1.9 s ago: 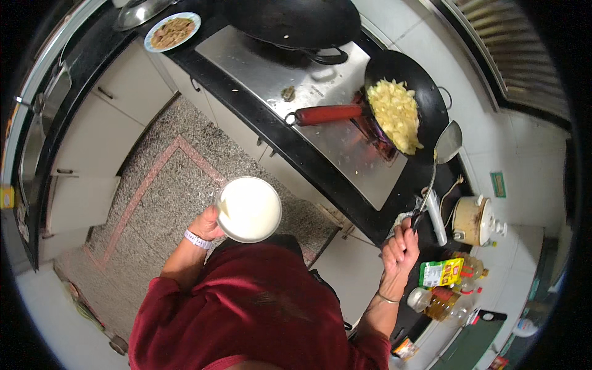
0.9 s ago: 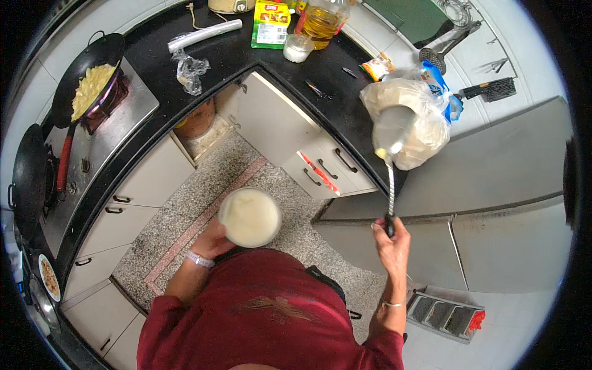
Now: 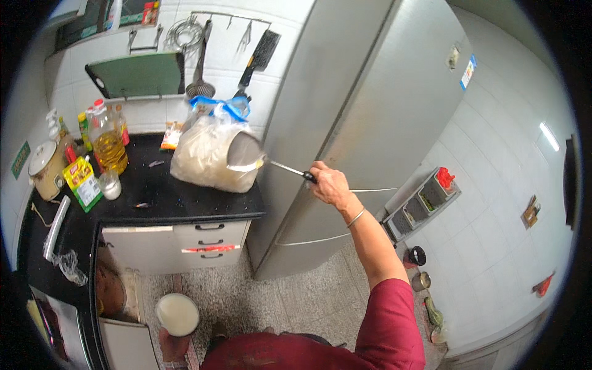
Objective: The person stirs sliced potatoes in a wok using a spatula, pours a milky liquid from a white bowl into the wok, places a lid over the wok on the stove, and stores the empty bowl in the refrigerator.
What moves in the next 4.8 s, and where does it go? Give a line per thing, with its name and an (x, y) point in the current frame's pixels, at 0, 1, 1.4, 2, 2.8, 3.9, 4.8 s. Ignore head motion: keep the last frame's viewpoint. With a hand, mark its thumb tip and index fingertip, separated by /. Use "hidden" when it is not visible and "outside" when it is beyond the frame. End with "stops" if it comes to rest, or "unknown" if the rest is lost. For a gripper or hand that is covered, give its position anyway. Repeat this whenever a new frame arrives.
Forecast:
small bowl with white contents: (177, 314) (254, 279) (322, 233) (386, 163) (364, 96) (327, 84) (313, 84)
metal spatula with black handle: (268, 162) (330, 247) (467, 267) (493, 270) hidden hidden hidden
silver upper refrigerator door: (402, 102) (470, 146) (495, 169) (483, 178) (468, 168) (463, 165) (461, 165)
left hand: (163, 326)/(171, 309) (242, 286)/(250, 268) (310, 239)/(313, 220) (383, 158)/(379, 150) (368, 85)/(361, 86) (339, 74)/(336, 75) (318, 70)/(314, 71)
right hand: (315, 183)/(314, 177) (376, 250)/(381, 243) (420, 273)/(426, 272) (458, 271)/(462, 268) (467, 276)/(469, 275) (472, 266)/(471, 267) (471, 272)/(470, 274)

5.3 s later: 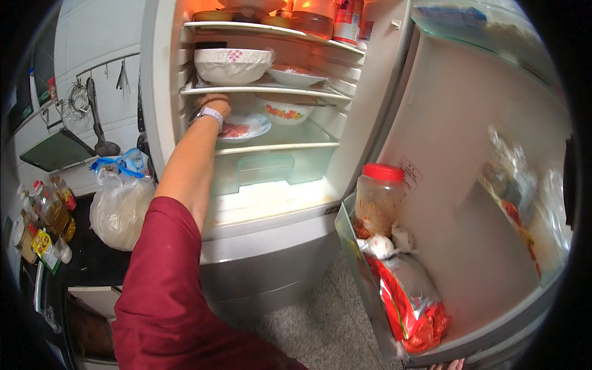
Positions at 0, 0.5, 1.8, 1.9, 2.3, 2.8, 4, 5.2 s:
metal spatula with black handle: hidden outside (134, 277) (138, 267) (187, 230) (80, 314) hidden hidden
silver upper refrigerator door: (467, 194) (484, 233) (29, 207) (29, 207) (29, 207) (29, 207) hidden hidden
left hand: (222, 102)/(217, 101) (238, 222)/(236, 194) outside outside outside outside unknown
right hand: (460, 359)/(461, 357) outside (165, 315)/(164, 307) (179, 296)/(175, 287) (216, 262)/(211, 260) (124, 351)/(118, 341) unknown

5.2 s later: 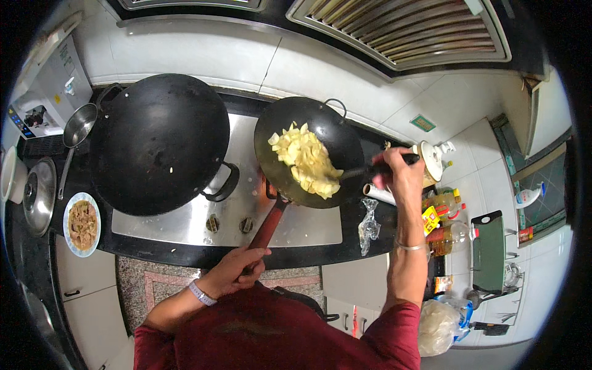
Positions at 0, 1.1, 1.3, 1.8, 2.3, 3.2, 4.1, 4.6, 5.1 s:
metal spatula with black handle: (356, 172) (348, 158) (353, 175) (328, 142) (360, 183) (347, 159) (322, 146) (336, 174) (365, 190)
sliced potatoes: (306, 161) (304, 153) (295, 149) (291, 142) (309, 165) (303, 147) (299, 161) (309, 159) (305, 158)
right hand: (389, 151)/(382, 158) (362, 167)/(359, 165) (376, 185)/(373, 184) (362, 138)/(355, 139) (394, 168)/(388, 172) (367, 173)/(365, 172) (356, 149)/(351, 147) (374, 184)/(370, 181) (397, 165)/(393, 171)

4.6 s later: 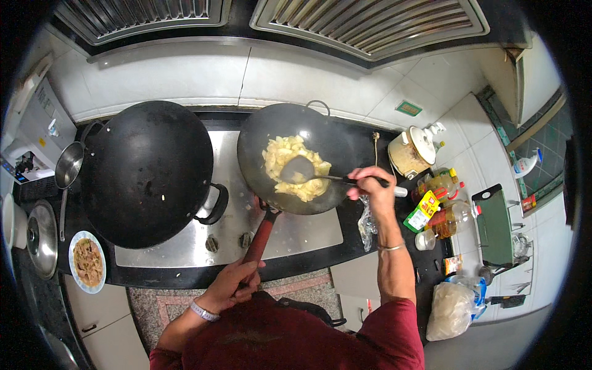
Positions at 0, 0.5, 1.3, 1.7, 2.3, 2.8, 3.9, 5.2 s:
metal spatula with black handle: (324, 177) (355, 189) (333, 158) (331, 177) (322, 169) (327, 181) (363, 180) (324, 198)
small steel saucepan: (69, 165) (69, 165) (69, 165) (69, 165) (69, 165) (69, 165) (69, 165) (56, 178)
left hand: (252, 264)/(263, 267) (251, 264)/(262, 267) (252, 264)/(265, 267) (253, 264)/(264, 267) (244, 261)/(255, 264) (238, 254)/(247, 249) (56, 209)/(62, 215) (63, 223)/(66, 223)
right hand: (364, 181)/(359, 178) (384, 159)/(381, 166) (358, 162)/(356, 163) (365, 171)/(361, 175) (357, 165)/(351, 167) (365, 172)/(362, 174) (331, 247)/(353, 222) (309, 260)/(325, 239)

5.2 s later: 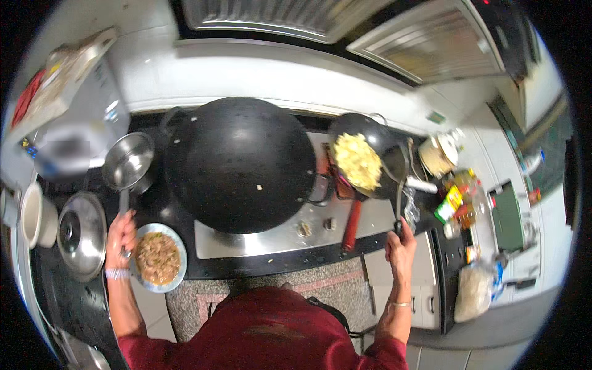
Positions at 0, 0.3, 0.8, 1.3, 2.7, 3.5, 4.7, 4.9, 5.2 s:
metal spatula with black handle: (400, 187) (407, 197) (426, 213) (437, 227) (436, 222) (429, 208) (412, 183) (416, 186) (417, 190)
small steel saucepan: (130, 162) (130, 147) (268, 121) (355, 140) (360, 140) (325, 122) (126, 153) (134, 149) (136, 140)
left hand: (126, 214)/(130, 214) (111, 220)/(118, 218) (208, 208)/(215, 207) (317, 195)/(312, 199) (331, 193)/(322, 193) (283, 183)/(286, 186) (133, 189)/(137, 194) (140, 181)/(142, 186) (144, 173)/(145, 177)
right hand: (392, 233)/(398, 218) (397, 242)/(402, 228) (415, 258)/(419, 243) (425, 269)/(429, 256) (425, 265)/(430, 252) (421, 255)/(424, 240) (400, 247)/(410, 226) (401, 250)/(411, 229) (401, 257)/(411, 238)

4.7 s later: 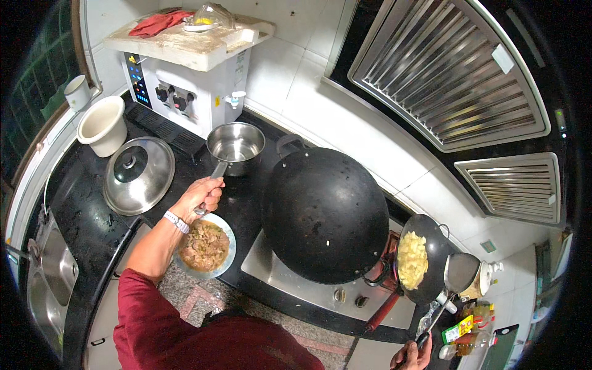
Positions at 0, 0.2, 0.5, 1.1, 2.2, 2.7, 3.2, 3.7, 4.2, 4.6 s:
metal spatula with black handle: (448, 298) (449, 302) (449, 305) (441, 315) (436, 263) (427, 263) (426, 269) (436, 277) (432, 293) (434, 282)
small steel saucepan: (236, 146) (241, 145) (246, 138) (254, 137) (254, 137) (254, 137) (254, 137) (254, 137) (254, 137) hidden
left hand: (221, 178)/(222, 184) (229, 174)/(228, 180) (235, 169)/(234, 174) (218, 152)/(215, 157) (184, 228)/(186, 221) (194, 249)/(195, 242) (194, 266)/(195, 260) (190, 278)/(191, 271) (199, 282)/(200, 277) (192, 288)/(194, 280)
right hand: (411, 345)/(427, 331) (411, 347)/(427, 334) (408, 352)/(423, 341) (405, 357)/(420, 346) (438, 282)/(438, 277) (432, 282)/(431, 271) (435, 297)/(434, 283) (443, 306)/(444, 293) (441, 321)/(442, 308) (437, 309)/(442, 295)

